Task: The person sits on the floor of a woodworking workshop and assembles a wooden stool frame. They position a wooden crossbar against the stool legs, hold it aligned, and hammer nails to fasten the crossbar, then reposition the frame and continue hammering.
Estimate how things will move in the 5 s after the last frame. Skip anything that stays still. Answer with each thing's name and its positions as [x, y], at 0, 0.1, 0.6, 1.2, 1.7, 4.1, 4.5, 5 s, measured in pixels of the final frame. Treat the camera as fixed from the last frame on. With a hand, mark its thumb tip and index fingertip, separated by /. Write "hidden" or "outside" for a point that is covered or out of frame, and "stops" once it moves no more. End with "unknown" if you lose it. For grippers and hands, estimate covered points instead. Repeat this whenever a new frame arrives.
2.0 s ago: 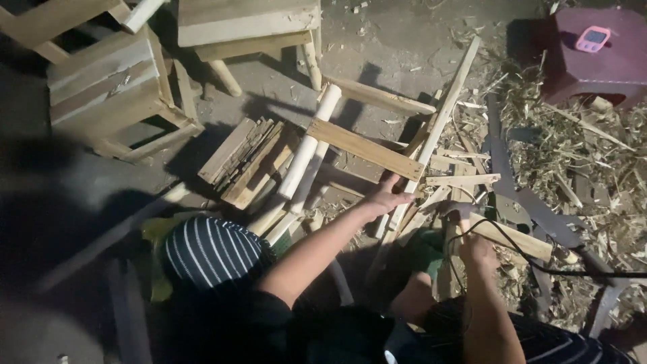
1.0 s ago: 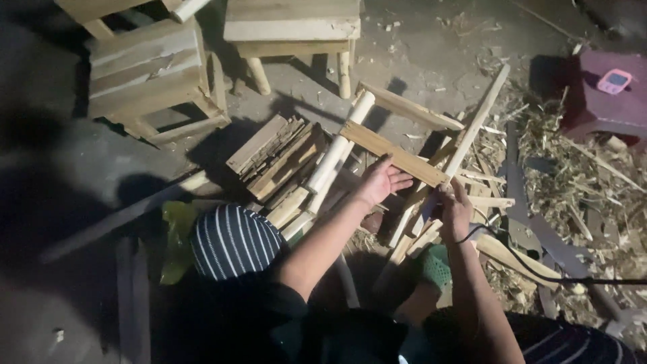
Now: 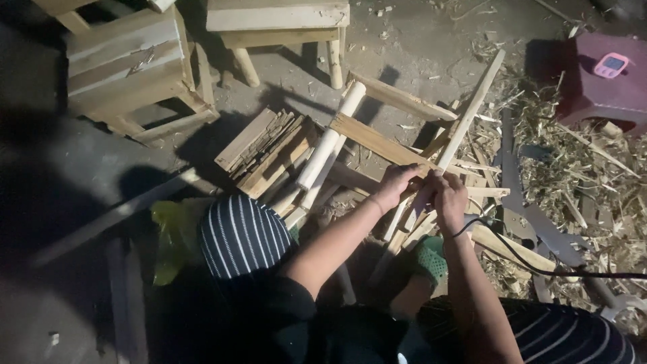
claw hammer: [472, 224] [472, 224] [461, 239] [464, 236] [506, 181] [476, 201] [512, 181] [475, 224]
left hand: [422, 164]/[420, 172] [424, 164]/[420, 171] [423, 171]/[421, 179] [426, 170]/[418, 178] [422, 167]/[423, 168] [419, 177]/[419, 175] [421, 177]/[428, 175] [444, 176]/[436, 179]
right hand: [435, 170]/[438, 172] [432, 169]/[435, 174] [455, 253]/[466, 252] [463, 245]/[463, 254] [496, 198]/[501, 199] [474, 207]/[480, 204] [500, 190]/[508, 192] [473, 230]/[482, 237]

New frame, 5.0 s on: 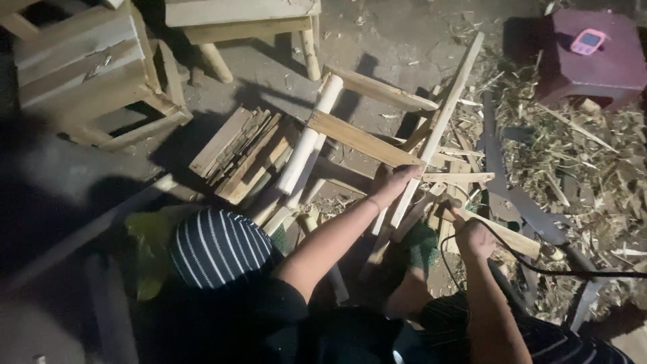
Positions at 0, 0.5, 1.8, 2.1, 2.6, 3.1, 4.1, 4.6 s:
wooden stool frame with backrest posts: [370, 147] [367, 151] [377, 141] [374, 135] [378, 132] [379, 131] [379, 138] [378, 131]
claw hammer: [457, 215] [444, 220] [436, 230] [436, 230] [436, 230] [436, 230] [442, 232] [453, 217]
left hand: [424, 171]/[416, 173] [350, 137]/[350, 142] [318, 125]/[317, 131] [318, 137]/[319, 138] [323, 130]/[324, 137] [321, 129]/[323, 139] [318, 129]/[321, 141] [316, 131]/[326, 133]
right hand: [455, 222]/[464, 228] [446, 223]/[452, 218] [419, 142]/[423, 151] [425, 129]/[426, 133] [427, 130]/[430, 124] [425, 153]/[439, 124] [438, 249]/[443, 240] [454, 226]/[461, 236]

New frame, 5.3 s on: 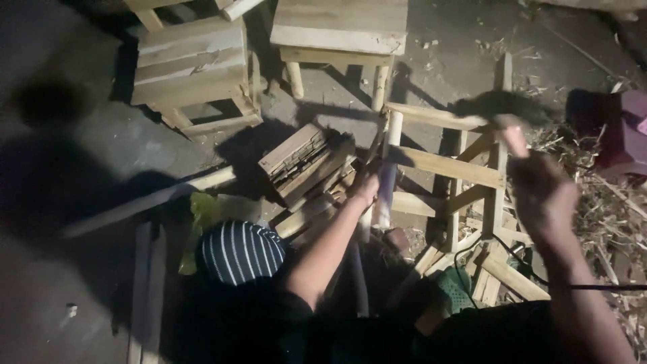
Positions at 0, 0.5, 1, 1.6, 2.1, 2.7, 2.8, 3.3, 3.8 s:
wooden stool frame with backrest posts: [445, 170] [439, 162] [441, 163] [436, 163] [441, 160] [438, 160] [435, 159] [440, 162] [440, 155]
claw hammer: [516, 142] [427, 149] [431, 146] [433, 147] [425, 150] [427, 144] [442, 134] [433, 148] [428, 144]
left hand: [377, 162]/[378, 163] [393, 179]/[387, 165] [392, 157]/[391, 153] [387, 161]/[387, 165] [390, 159]/[390, 161] [390, 163]/[389, 161] [395, 167]/[391, 162] [390, 166]/[391, 164] [393, 170]/[392, 170]
right hand: [515, 170]/[516, 167] [438, 172]/[439, 163] [437, 171]/[439, 163] [438, 168]/[445, 163] [433, 170]/[437, 165] [437, 168]/[437, 161] [444, 160]/[445, 156] [439, 167]/[439, 161] [438, 173]/[436, 164]

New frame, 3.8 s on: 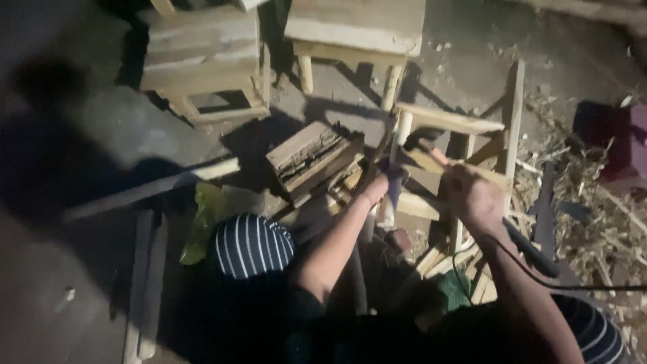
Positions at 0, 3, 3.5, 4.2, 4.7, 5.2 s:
wooden stool frame with backrest posts: [449, 168] [438, 172] [434, 173] stops
claw hammer: [440, 157] [523, 290] [506, 303] stops
left hand: [401, 180]/[400, 180] [385, 181]/[382, 188] [378, 179]/[381, 181] [384, 184]/[383, 186] stops
right hand: [448, 186]/[446, 177] [580, 276]/[566, 263] [525, 206]/[504, 201] [483, 222]/[486, 206] [481, 226]/[483, 208] [480, 227]/[481, 208]

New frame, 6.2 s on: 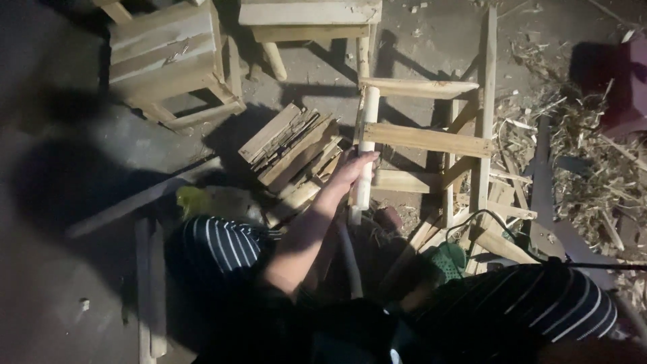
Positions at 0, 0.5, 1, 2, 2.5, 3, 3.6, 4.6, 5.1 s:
wooden stool frame with backrest posts: [427, 142] [426, 144] [429, 149] [427, 159] [442, 138] [456, 119] [460, 134] [466, 152] [464, 162]
left hand: [381, 160]/[374, 161] [384, 155]/[374, 157] [376, 118]/[360, 121] [380, 123]/[378, 125] [394, 110]/[369, 93] [392, 118]/[385, 102] [383, 162]/[374, 129] [369, 192]/[382, 153] [378, 173]/[359, 157]

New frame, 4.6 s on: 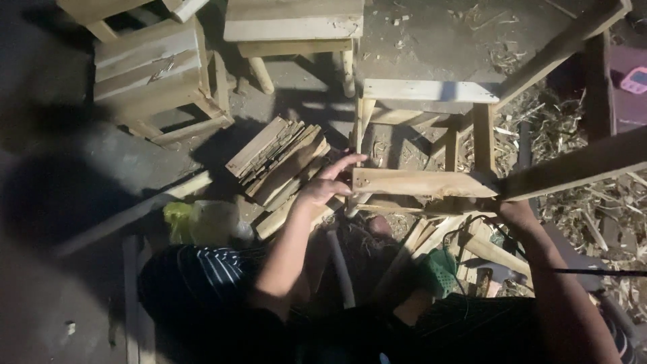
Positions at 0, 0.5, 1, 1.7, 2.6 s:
wooden stool frame with backrest posts: [445, 150] [444, 160] [440, 164] [424, 141] [427, 142]
left hand: [354, 192]/[365, 154] [362, 174]/[344, 160] [357, 173]/[359, 175] [355, 160]/[350, 160] [360, 156]/[360, 159]
right hand: [478, 201]/[479, 195] [488, 215]/[482, 197] [486, 209]/[483, 204] [483, 165]/[481, 161] [482, 167]/[480, 165]

